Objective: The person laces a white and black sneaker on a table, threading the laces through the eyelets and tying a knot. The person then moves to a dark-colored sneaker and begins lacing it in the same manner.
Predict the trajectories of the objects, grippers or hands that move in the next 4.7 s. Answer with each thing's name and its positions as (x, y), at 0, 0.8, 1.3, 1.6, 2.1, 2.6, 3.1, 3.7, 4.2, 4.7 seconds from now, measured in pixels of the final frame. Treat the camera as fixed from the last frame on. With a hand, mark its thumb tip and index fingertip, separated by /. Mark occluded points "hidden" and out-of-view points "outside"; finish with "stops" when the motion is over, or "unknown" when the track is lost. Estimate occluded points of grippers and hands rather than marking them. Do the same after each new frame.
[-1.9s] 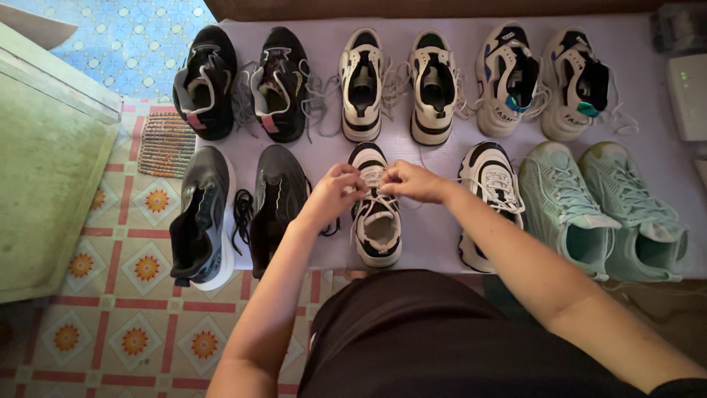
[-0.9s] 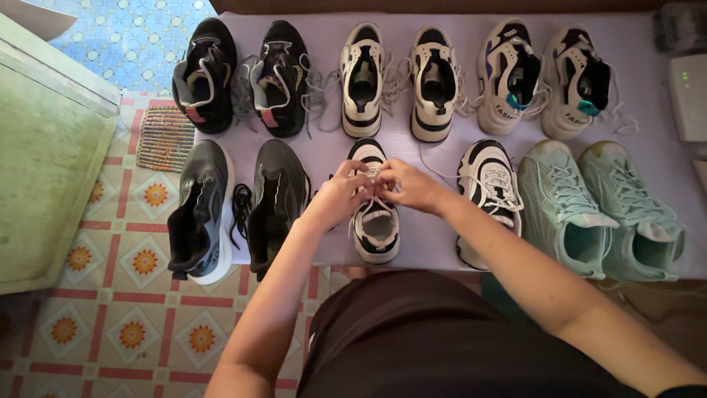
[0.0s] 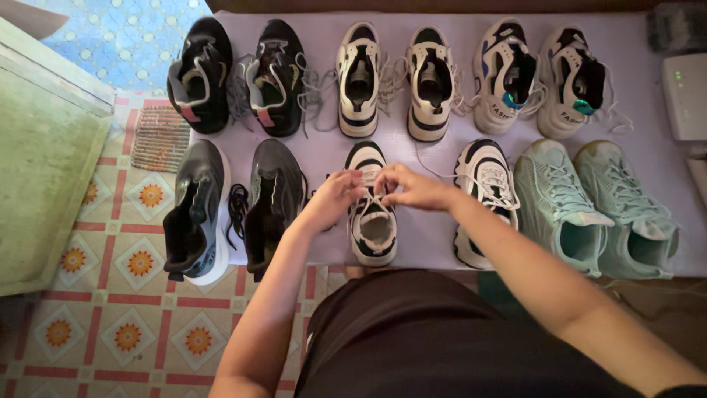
white shoelace: (370, 192) (372, 195) (371, 198) (373, 198) (372, 197) (374, 202) (374, 196) (372, 206) (373, 205) (368, 171)
left hand: (364, 193)/(361, 183) (358, 205)/(360, 204) (364, 218)/(363, 218) (364, 217)/(362, 218) (361, 201)/(362, 197) (360, 212)/(360, 200) (362, 206)/(361, 199) (324, 205)/(320, 202) (298, 191)/(297, 196) (356, 122)/(360, 124)
right hand: (385, 204)/(381, 197) (385, 188)/(381, 193) (383, 201)/(385, 196) (386, 202)/(385, 198) (381, 198)/(382, 195) (388, 210)/(389, 207) (393, 196)/(388, 188) (416, 212)/(418, 207) (443, 195)/(451, 199) (370, 144)/(355, 147)

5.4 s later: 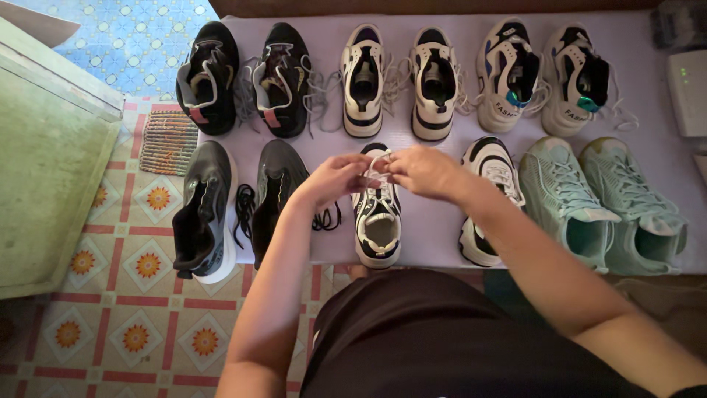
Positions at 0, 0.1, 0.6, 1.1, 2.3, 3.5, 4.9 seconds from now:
white and black sneaker: (377, 209) (377, 209) (377, 209) (377, 209) (432, 212) (393, 219) (393, 219)
white shoelace: (377, 175) (375, 172) (372, 173) (382, 200) (435, 187) (390, 199) (390, 199)
dark gray sneaker with white sole: (277, 193) (277, 193) (277, 193) (277, 193) (277, 193) (250, 215) (281, 214)
black shoelace: (326, 216) (326, 216) (326, 216) (326, 216) (326, 216) (315, 210) (225, 166)
left hand: (364, 163)/(374, 163) (365, 164)/(370, 158) (334, 163)/(335, 161) (292, 181)/(293, 183) (427, 187)/(413, 160) (287, 216)/(281, 171) (149, 119)/(161, 115)
right hand: (391, 183)/(387, 179) (386, 181)/(378, 172) (406, 170)/(393, 176) (434, 190)/(437, 193) (436, 198)/(448, 165) (341, 201)/(333, 190) (361, 181)/(365, 183)

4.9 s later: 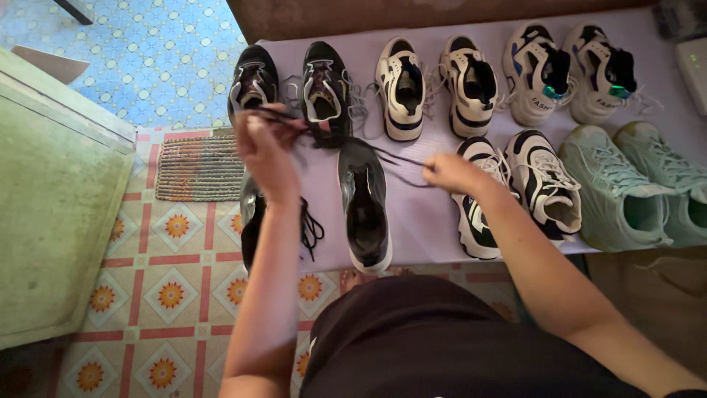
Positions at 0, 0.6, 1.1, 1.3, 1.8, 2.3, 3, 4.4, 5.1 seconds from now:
black shoelace: (370, 149) (393, 152) (413, 187) (417, 184) (414, 200) (408, 200) stops
left hand: (258, 122)/(270, 117) (183, 77)/(191, 76) (381, 139)/(375, 147) (336, 140)/(334, 153) (375, 166)/(368, 160) (367, 156)/(365, 156) (365, 176)/(364, 170) stops
right hand: (426, 175)/(428, 177) (451, 151)/(449, 146) (416, 142)/(409, 149) (453, 137)/(456, 154) (412, 167)/(403, 145) (376, 164)/(375, 160) (379, 170)/(378, 165) (369, 181)/(375, 156) (371, 183)/(380, 163)

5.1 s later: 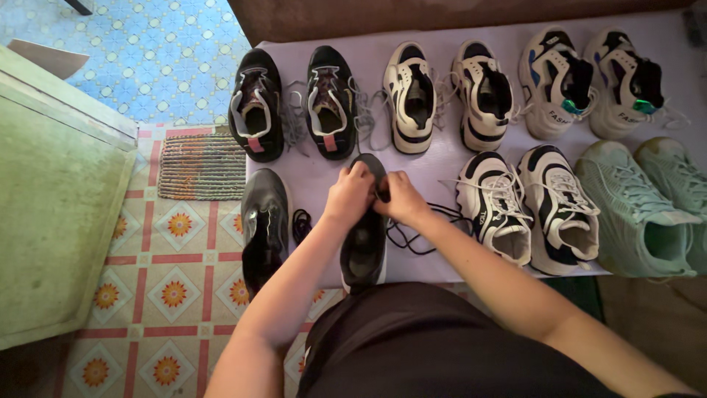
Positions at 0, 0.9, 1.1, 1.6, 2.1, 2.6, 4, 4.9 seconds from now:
black shoelace: (413, 230) (405, 218) (410, 218) (411, 228) (429, 215) (431, 213) (429, 215) (317, 178)
left hand: (370, 195)/(369, 188) (357, 160)/(347, 149) (366, 163)/(356, 152) (355, 195)/(346, 191) (351, 192)/(353, 185) (354, 193)/(354, 188) (354, 187)/(352, 182) (110, 57)/(108, 53)
right hand: (376, 204)/(386, 183) (372, 157)/(368, 153) (377, 153)/(377, 155) (371, 190)/(368, 181) (364, 194)/(369, 192) (364, 191)/(369, 192) (363, 198)/(366, 188) (373, 184)/(369, 169)

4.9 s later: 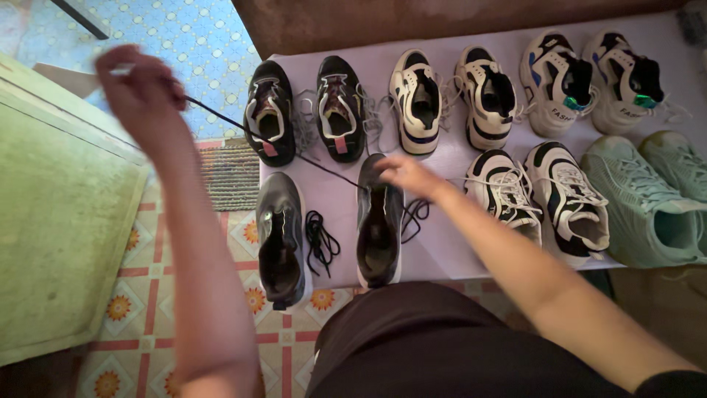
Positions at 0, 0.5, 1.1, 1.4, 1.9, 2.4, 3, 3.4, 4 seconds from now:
dark gray sneaker with white sole: (380, 222) (377, 230) (377, 230) (377, 230) (377, 230) (384, 240) (385, 228) (380, 215) (391, 225)
black shoelace: (331, 172) (396, 211) (396, 195) (396, 200) (396, 197) (386, 177) (421, 172) (419, 149) (421, 135)
left hand: (135, 62)/(134, 57) (345, 123)/(343, 117) (378, 147)/(377, 137) (374, 148)/(375, 141) (370, 172)/(360, 157) (374, 207)/(366, 196) (360, 171)/(352, 169) (363, 166)/(354, 164) (377, 172)/(367, 168)
right hand: (382, 180)/(378, 166) (413, 208)/(413, 206) (389, 144)/(393, 146) (380, 157)/(383, 153) (365, 148)/(371, 146) (373, 105)/(382, 105) (405, 100)/(422, 102) (409, 28)/(433, 32) outside

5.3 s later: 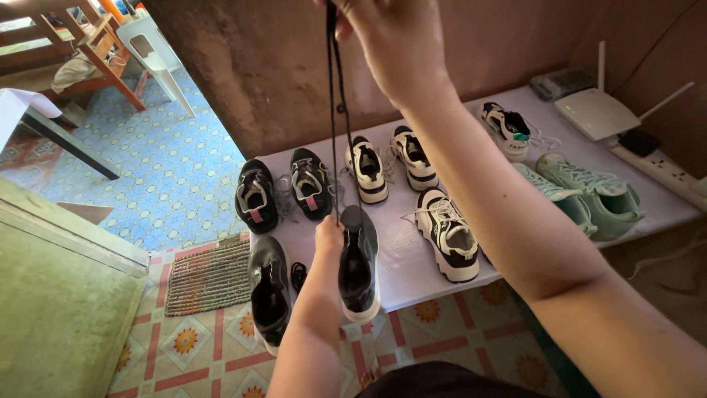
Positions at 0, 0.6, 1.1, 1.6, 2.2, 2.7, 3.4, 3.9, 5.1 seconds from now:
dark gray sneaker with white sole: (358, 263) (355, 259) (358, 256) (340, 262) (340, 262) (347, 240) (356, 235) (358, 237) (349, 238)
black shoelace: (338, 111) (335, 111) (333, 112) (355, 128) (334, 208) (351, 223) (351, 235) (351, 239) (307, 234)
left hand: (339, 224)/(334, 225) (337, 226)/(331, 224) (331, 217)/(325, 216) (351, 198)/(353, 197) (236, 179)/(228, 166) (349, 233)/(339, 228) (347, 244)/(347, 238) (348, 248)/(348, 243) (143, 198)/(150, 193)
right hand: outside outside outside/(323, 2) (355, 9)/(359, 23) (358, 179)/(360, 179) (360, 227)/(365, 221) (359, 236)/(361, 233) (355, 239)/(358, 237) (365, 243)/(360, 229)

